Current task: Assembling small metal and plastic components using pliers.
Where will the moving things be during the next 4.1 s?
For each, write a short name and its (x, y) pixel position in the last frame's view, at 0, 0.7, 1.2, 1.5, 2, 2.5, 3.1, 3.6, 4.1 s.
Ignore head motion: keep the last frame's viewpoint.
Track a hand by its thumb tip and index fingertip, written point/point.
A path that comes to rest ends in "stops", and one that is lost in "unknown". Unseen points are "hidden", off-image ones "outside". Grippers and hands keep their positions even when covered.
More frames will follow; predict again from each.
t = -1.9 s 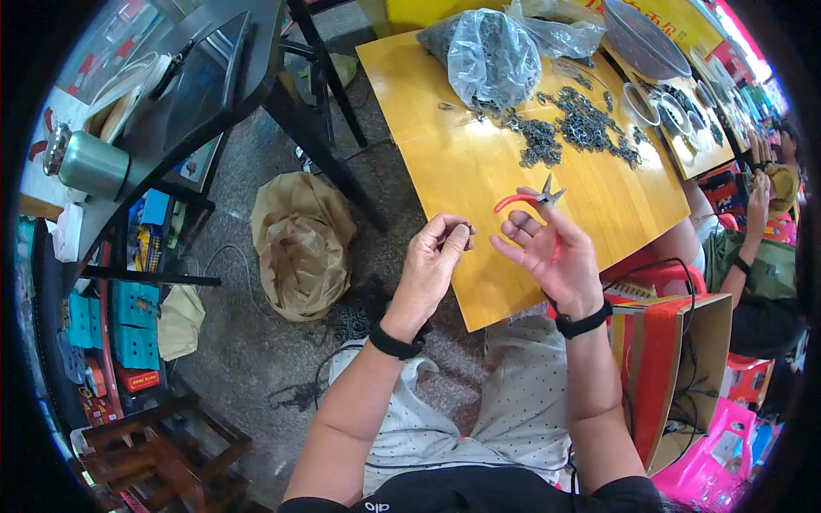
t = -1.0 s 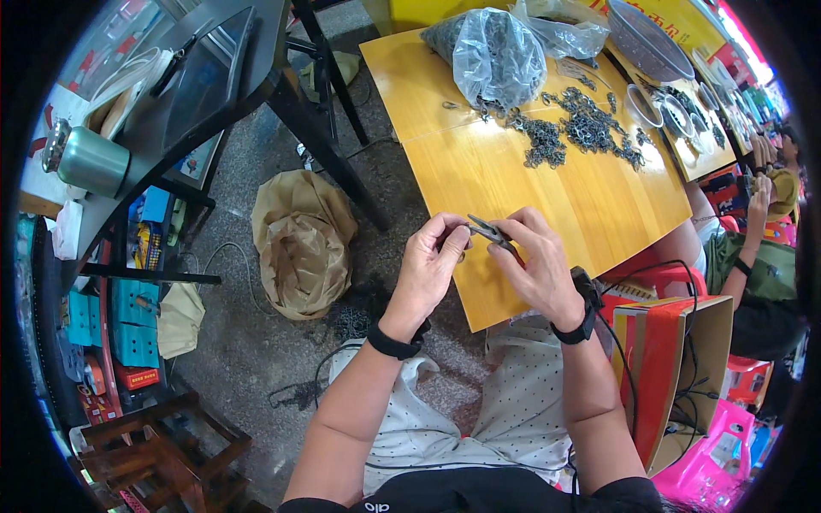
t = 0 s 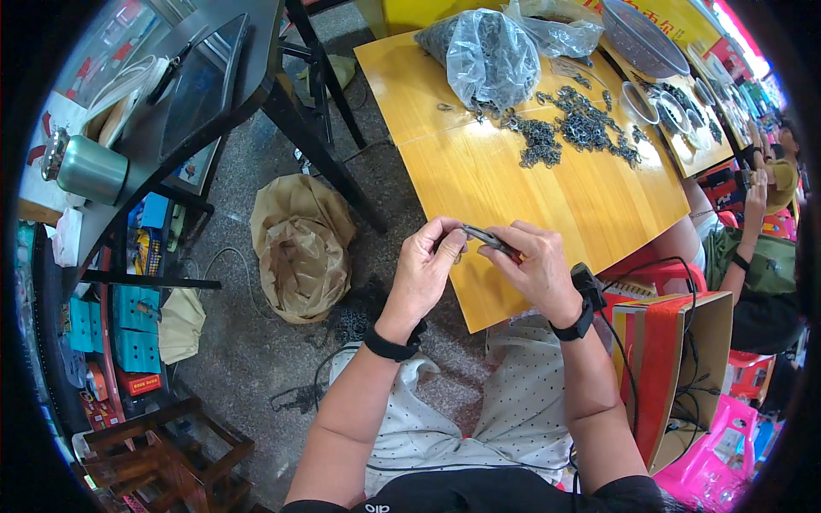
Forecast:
red-handled needle-nose pliers: (494, 241) (491, 241) (490, 241) (490, 243) (501, 229) (484, 229) (494, 225) (492, 237) (492, 242)

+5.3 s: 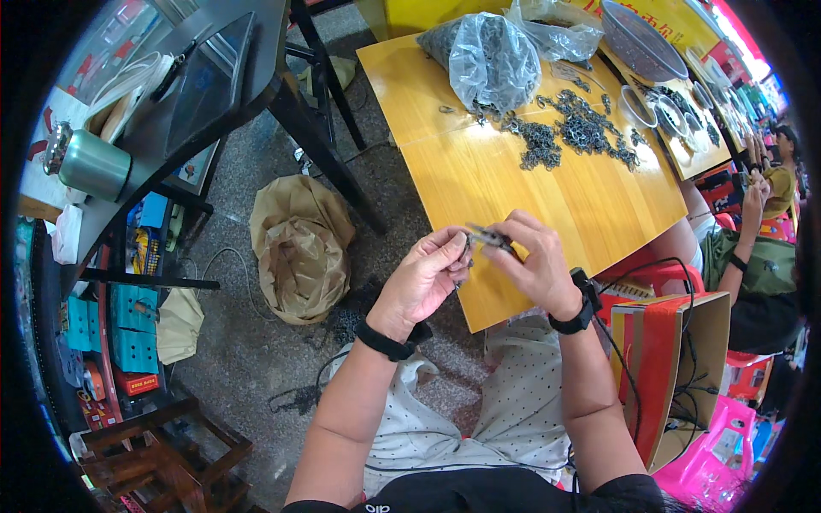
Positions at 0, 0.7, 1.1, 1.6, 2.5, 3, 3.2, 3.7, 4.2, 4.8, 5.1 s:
red-handled needle-nose pliers: (496, 239) (516, 224) (516, 224) (516, 224) (516, 224) (516, 224) (516, 224) (516, 224) (516, 224) (510, 224) (530, 212)
short dark metal chain: (466, 255) (464, 260) (621, 154) (596, 172) stops
short dark metal chain: hidden hidden hidden (444, 243) (489, 228) (480, 230) (477, 229) (467, 227) (467, 230) (472, 227) (472, 219)
left hand: (455, 237)/(465, 235) (464, 242)/(473, 250) (434, 221)/(452, 223) (427, 219)/(459, 214) (452, 231)/(460, 243) (442, 222)/(457, 234) (437, 220)/(453, 230) (428, 215)/(446, 224) (430, 214)/(449, 223) (447, 226)/(449, 240) (441, 227)/(444, 241)
right hand: (490, 248)/(495, 235) (482, 252)/(485, 242) (610, 172)/(607, 154) (456, 273)/(447, 236) (522, 225)/(515, 216) (525, 219)/(508, 215) (521, 224)/(501, 216) (503, 237)/(490, 224) (508, 229)/(494, 222) (516, 225)/(511, 210) (529, 223)/(527, 206)

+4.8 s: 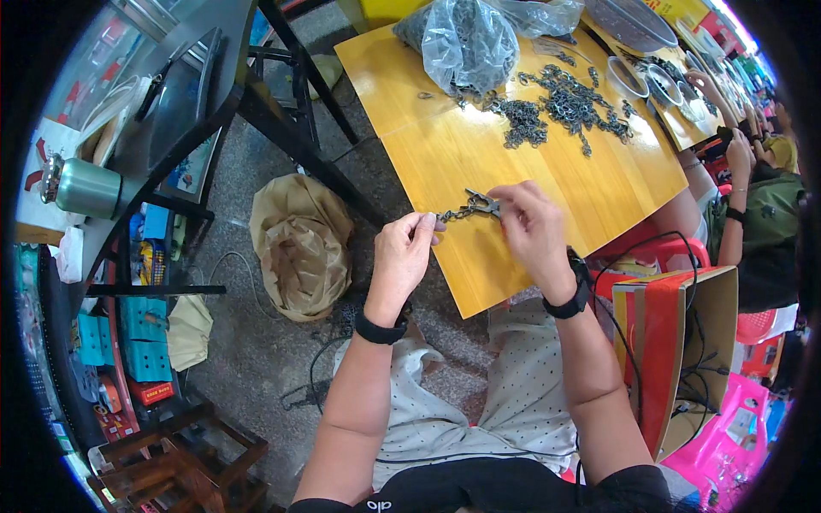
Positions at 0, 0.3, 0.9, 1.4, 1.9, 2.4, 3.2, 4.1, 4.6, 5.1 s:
red-handled needle-nose pliers: (494, 205) (515, 191) (527, 187) stops
right hand: (503, 206)/(497, 191) (518, 204)/(514, 186) (507, 215)/(479, 185) (510, 212)/(488, 177) (511, 209)/(483, 177) (503, 211)/(477, 181) (498, 213)/(473, 186) (489, 218)/(464, 194) (492, 219)/(462, 197) (477, 225)/(452, 198)

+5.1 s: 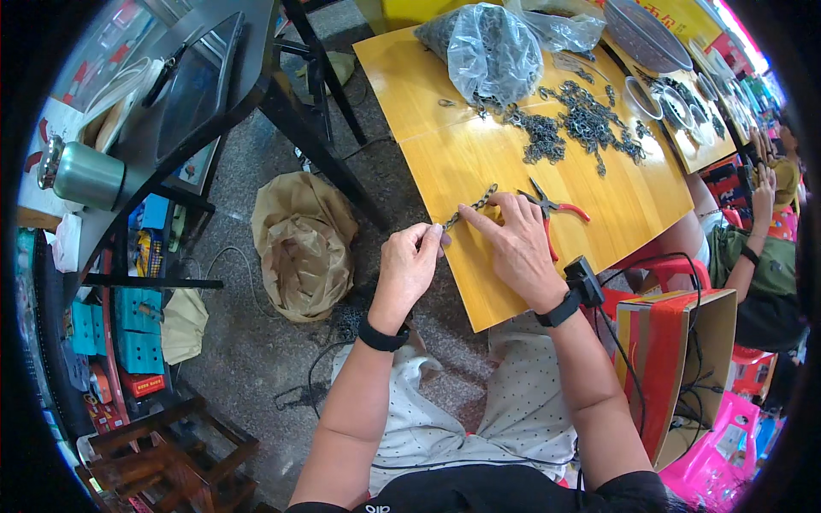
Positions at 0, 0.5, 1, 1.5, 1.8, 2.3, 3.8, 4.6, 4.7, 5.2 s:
short dark metal chain: (472, 208) (471, 206) (471, 207) (470, 208) (466, 209) (466, 210) (463, 242) (472, 247) (475, 248) (473, 257)
left hand: (438, 225)/(442, 242) (437, 224)/(441, 242) (438, 226)/(440, 241) (431, 227)/(430, 241) (431, 226)/(429, 240) (431, 226)/(429, 239) (451, 231)/(450, 235) (469, 241)/(466, 240) (473, 243)/(472, 241) (470, 251)/(467, 248)
right hand: (491, 238)/(468, 210) (486, 238)/(465, 209) (484, 239)/(460, 213) (480, 238)/(462, 216) (476, 240)/(457, 216) (466, 240)/(453, 219) (475, 246)/(477, 239) (483, 241)/(485, 236) (486, 242)/(488, 237) (488, 251)/(490, 244)

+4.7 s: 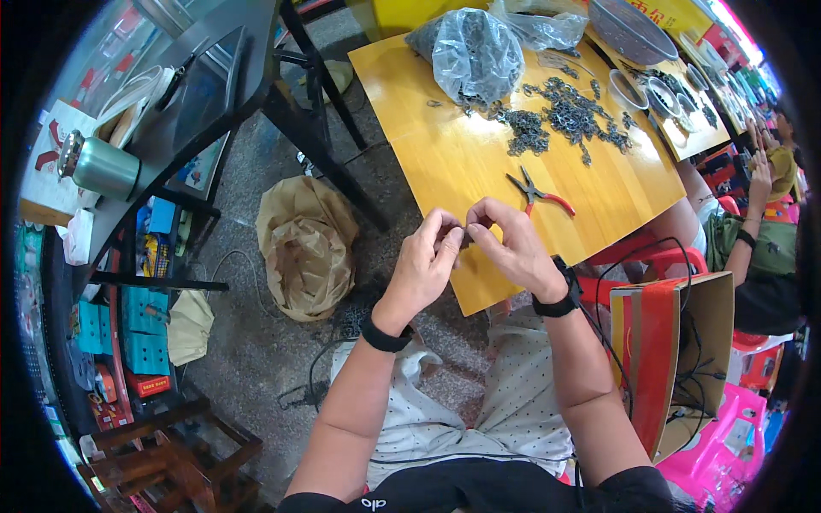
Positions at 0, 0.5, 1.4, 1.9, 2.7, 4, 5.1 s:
red-handled needle-nose pliers: (534, 195) (534, 195) (534, 195) (527, 187) (499, 221) (466, 228) (471, 231)
short dark metal chain: (462, 236) (460, 245) (471, 235) (444, 233) (441, 210) (436, 207) (441, 227)
left hand: (459, 231)/(459, 230) (457, 239)/(455, 237) (464, 237)/(463, 234) (440, 212)/(449, 218) (434, 205)/(439, 210) (428, 202)/(433, 202) (434, 216)/(437, 219)
right hand: (471, 229)/(473, 224) (474, 238)/(475, 231) (479, 239)/(481, 230) (520, 216)/(536, 183) (483, 225)/(485, 214) (458, 241)/(474, 241) (471, 243)/(479, 233)

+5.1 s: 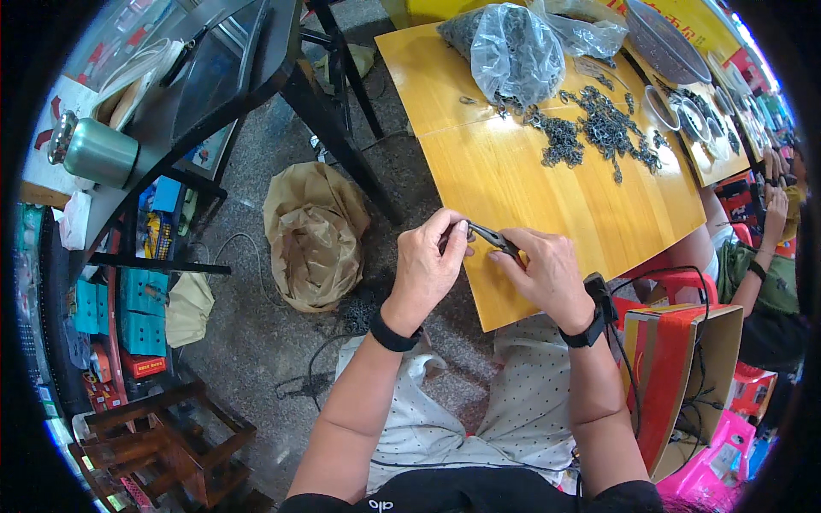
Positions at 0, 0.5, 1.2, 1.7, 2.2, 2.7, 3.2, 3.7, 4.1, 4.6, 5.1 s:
red-handled needle-nose pliers: (500, 242) (500, 242) (506, 240) (510, 238) (508, 244) (511, 257) (513, 260) (510, 248) (515, 255) (521, 242) (515, 229)
short dark metal chain: (468, 235) (468, 243) (468, 237) (472, 234) (471, 242) (475, 257) (478, 259) (479, 249) (480, 257) (494, 257) (493, 232)
left hand: (462, 224)/(465, 226) (460, 222)/(467, 232) (464, 232)/(470, 216) (467, 230)/(468, 217) (468, 233)/(470, 227) (474, 245)/(468, 245) (479, 240)/(486, 250) (478, 240)/(486, 235) (482, 251)/(488, 247) (493, 246)/(499, 246) (484, 224)/(489, 225)
right hand: (498, 256)/(507, 245) (501, 256)/(507, 241) (508, 252)/(518, 241) (513, 250)/(523, 240) (517, 256)/(520, 241) (516, 268)/(516, 251) (513, 270)/(513, 253) (516, 260)/(516, 244) (514, 269)/(513, 249) (522, 255)/(524, 238) (496, 242)/(509, 228)

